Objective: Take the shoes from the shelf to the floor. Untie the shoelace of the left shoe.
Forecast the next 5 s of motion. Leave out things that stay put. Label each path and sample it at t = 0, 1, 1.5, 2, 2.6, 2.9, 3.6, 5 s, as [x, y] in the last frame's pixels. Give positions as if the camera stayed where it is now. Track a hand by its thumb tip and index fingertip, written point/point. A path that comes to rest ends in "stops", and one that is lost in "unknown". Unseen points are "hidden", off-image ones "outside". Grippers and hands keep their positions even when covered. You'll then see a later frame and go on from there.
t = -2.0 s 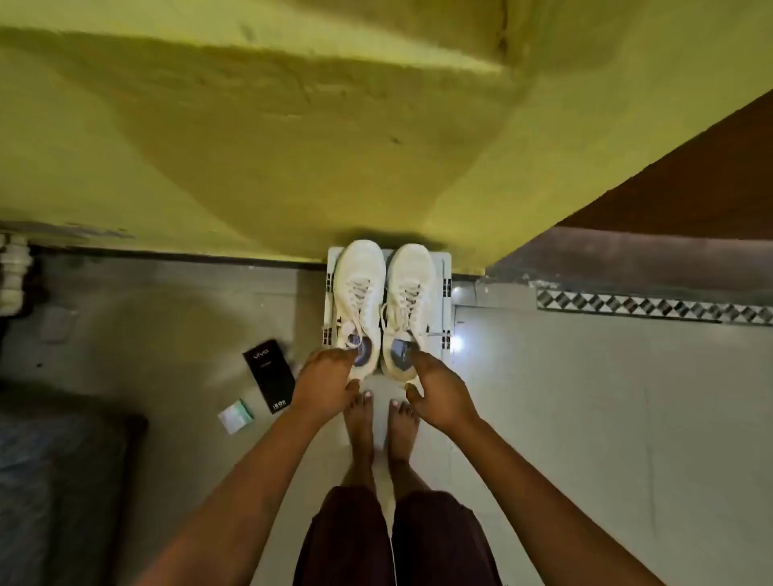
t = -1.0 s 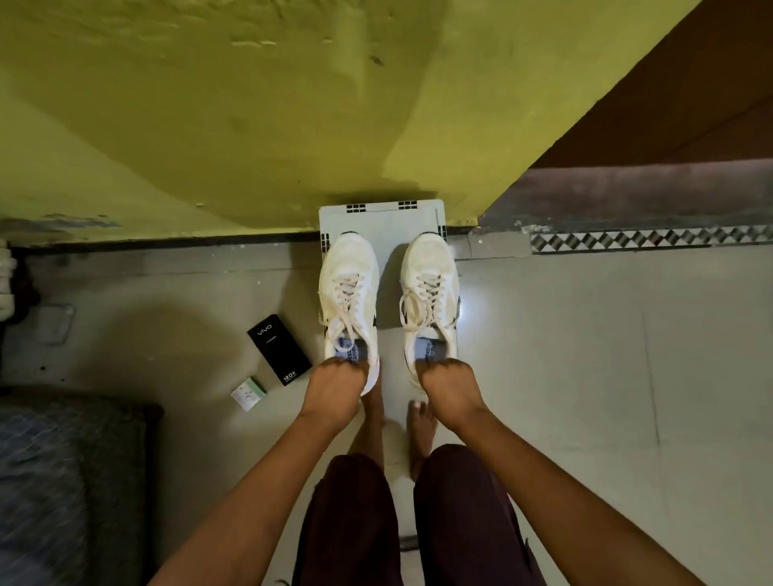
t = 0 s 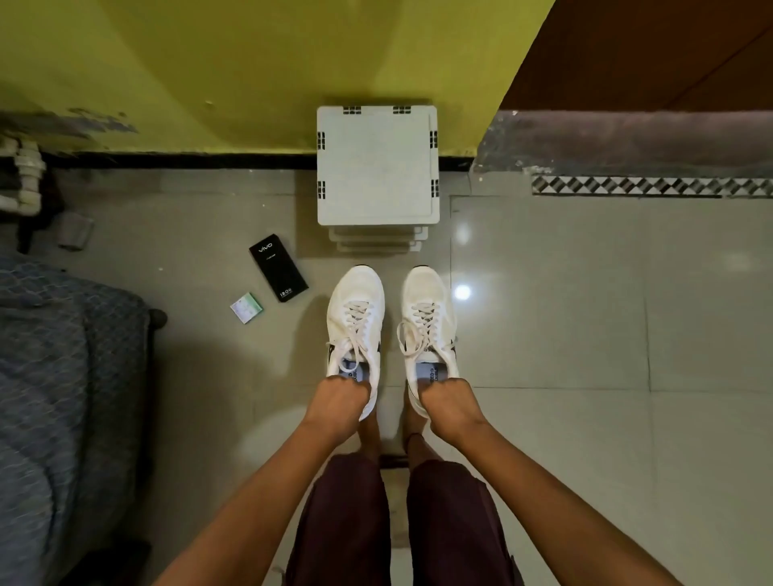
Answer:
white sneaker: [355, 336] [362, 318] [362, 336] stops
white sneaker: [428, 335] [395, 314] [394, 325] stops
white shoelace: [353, 343] [358, 318] stops
left hand: [346, 424]/[353, 403] [364, 354]/[367, 344] [370, 361]/[370, 343] [368, 358]/[369, 347] [356, 334]/[355, 326] [354, 339]/[353, 329] [357, 336]/[349, 318] [353, 334]/[351, 327]
right hand: [446, 395]/[429, 382] [406, 362]/[400, 353] [396, 361]/[392, 340] [389, 356]/[389, 345] [364, 329]/[364, 321] [363, 318]/[365, 320] [363, 332]/[372, 324] [370, 336]/[367, 319]

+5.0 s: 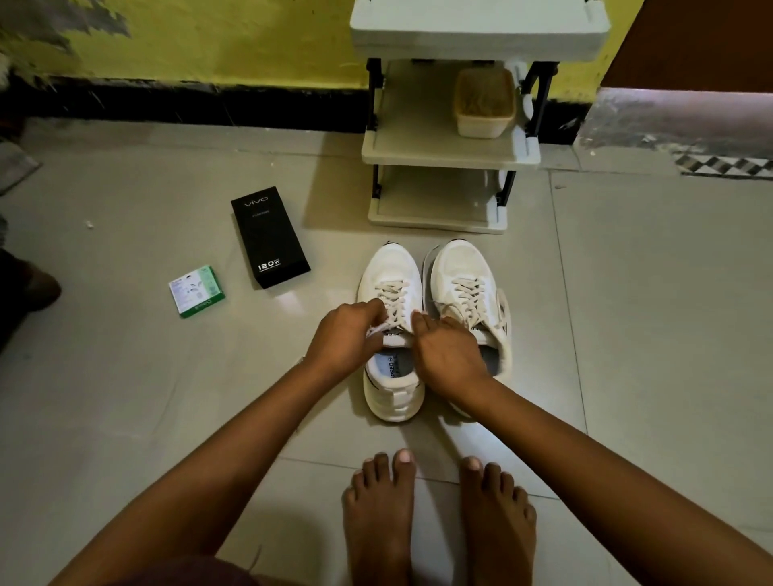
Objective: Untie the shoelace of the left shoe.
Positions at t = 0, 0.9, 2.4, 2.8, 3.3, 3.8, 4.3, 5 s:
white shoelace: [393, 320] [393, 318] [400, 317] [404, 319] [401, 317] [410, 322] [413, 318] [417, 321]
left hand: [381, 332]/[379, 317] [391, 331]/[397, 332] [390, 325]/[390, 316] [389, 333]/[397, 317] [398, 323]/[401, 313] [390, 336]/[390, 324] [386, 339]/[397, 322] [389, 336]/[395, 317]

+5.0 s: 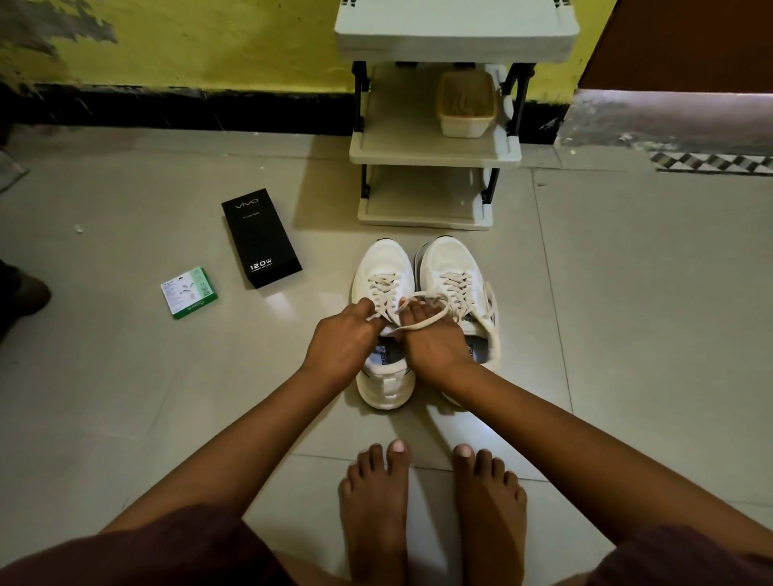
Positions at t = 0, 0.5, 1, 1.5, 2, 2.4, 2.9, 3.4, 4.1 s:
white shoelace: [407, 314] [404, 311] [401, 307] [401, 314] [395, 306] [392, 308] [388, 311] [397, 298] [385, 302]
left hand: [380, 329]/[385, 311] [385, 331]/[389, 316] [395, 327]/[396, 324] [372, 328]/[377, 309] [383, 326]/[377, 332] [372, 337]/[357, 308] [372, 328]/[366, 310] [400, 294]/[400, 297] [376, 331]/[373, 309]

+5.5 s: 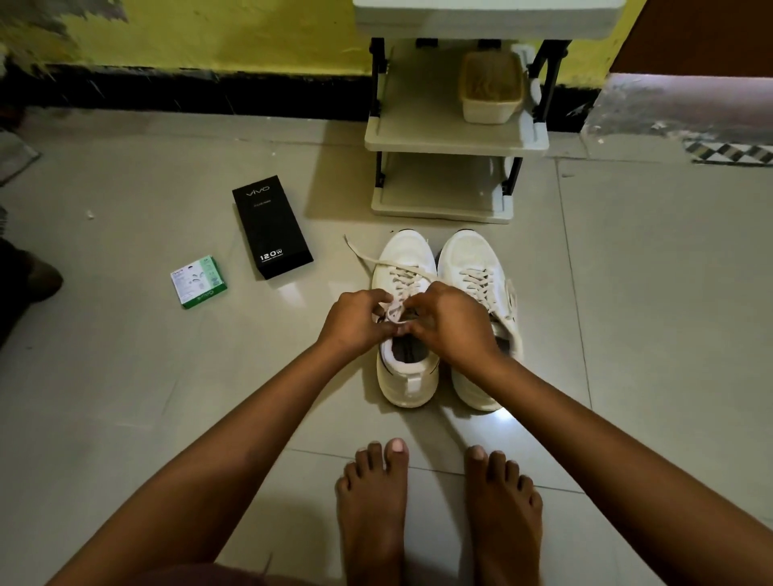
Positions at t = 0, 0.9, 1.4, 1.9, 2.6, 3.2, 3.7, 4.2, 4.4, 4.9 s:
white shoelace: [396, 304] [390, 297] [395, 302] [393, 292] [388, 302] [387, 299] [392, 299] [388, 286] [381, 310] [390, 298]
left hand: [406, 326]/[393, 299] [395, 311]/[385, 309] [399, 325]/[388, 307] [384, 322]/[374, 319] [395, 319]/[381, 306] [391, 318]/[383, 306] [394, 321]/[383, 304] [383, 380]/[372, 350] [397, 304]/[381, 308] [394, 319]/[387, 311]
right hand: [402, 317]/[403, 302] [393, 308]/[402, 309] [403, 315]/[401, 304] [401, 308]/[402, 306] [395, 309]/[395, 298] [399, 327]/[405, 314] [409, 334]/[414, 320] [389, 311]/[391, 281] [407, 329]/[411, 320] [392, 309]/[396, 293]

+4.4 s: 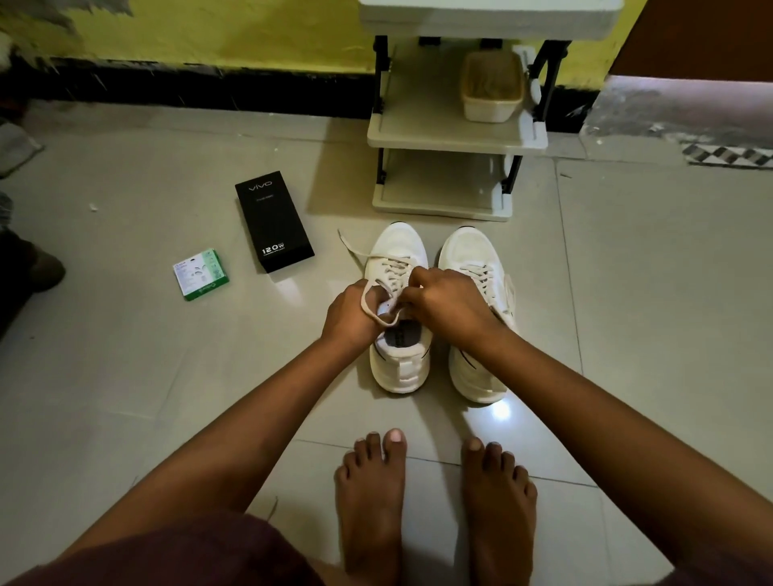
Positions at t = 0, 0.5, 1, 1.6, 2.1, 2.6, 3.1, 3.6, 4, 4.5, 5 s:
white shoelace: [382, 302] [391, 291] [391, 292] [403, 296] [401, 299] [393, 297] [392, 298] [372, 266] [404, 286] stops
left hand: [398, 296]/[381, 300] [394, 311]/[387, 304] [384, 307]/[377, 304] [394, 308]/[383, 299] [393, 304]/[384, 297] [395, 309]/[382, 297] [393, 303]/[386, 303] [393, 305]/[387, 312] [403, 305]/[388, 296] [384, 309]/[375, 282] [384, 324]/[390, 299]
right hand: [407, 321]/[411, 312] [392, 301]/[397, 286] [388, 300]/[396, 299] [421, 309]/[425, 309] [419, 302]/[421, 299] [406, 312]/[410, 303] [416, 311]/[408, 297] [371, 255]/[377, 262] [404, 313]/[425, 307] [414, 318]/[414, 289] [408, 315]/[417, 276]

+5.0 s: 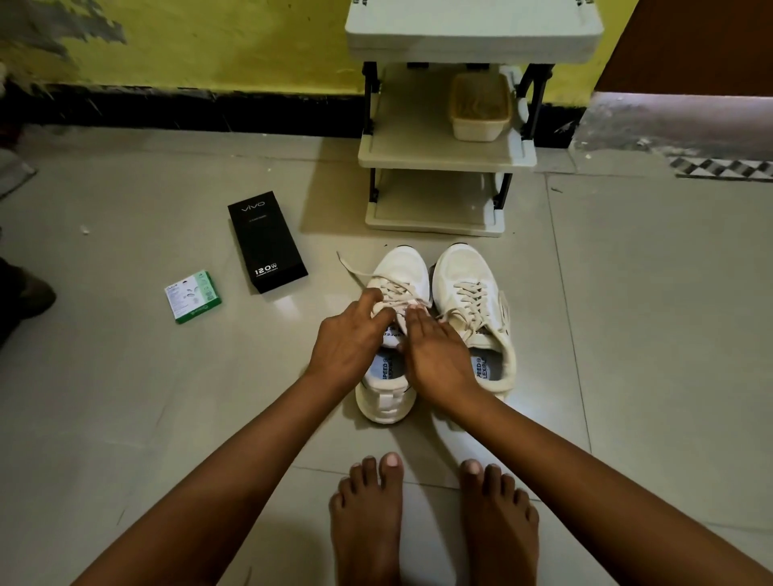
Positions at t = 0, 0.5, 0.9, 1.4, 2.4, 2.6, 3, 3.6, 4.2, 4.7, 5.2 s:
white shoelace: [397, 304] [396, 308] [397, 308] [397, 308] [404, 316] [407, 304] [409, 317] [408, 316] [407, 312] [401, 300] [401, 318]
left hand: [377, 345]/[383, 320] [392, 315]/[396, 317] [387, 311]/[393, 319] [387, 307]/[389, 307] [383, 320]/[388, 311] [395, 316]/[402, 317] [384, 323]/[390, 308] [377, 333]/[396, 313] [389, 324]/[394, 305] [396, 308]/[399, 303] [378, 326]/[361, 294]
right hand: [402, 336]/[410, 296] [401, 336]/[408, 297] [399, 339]/[405, 297] [399, 338]/[403, 298] [397, 342]/[393, 311] [399, 341]/[398, 301] stops

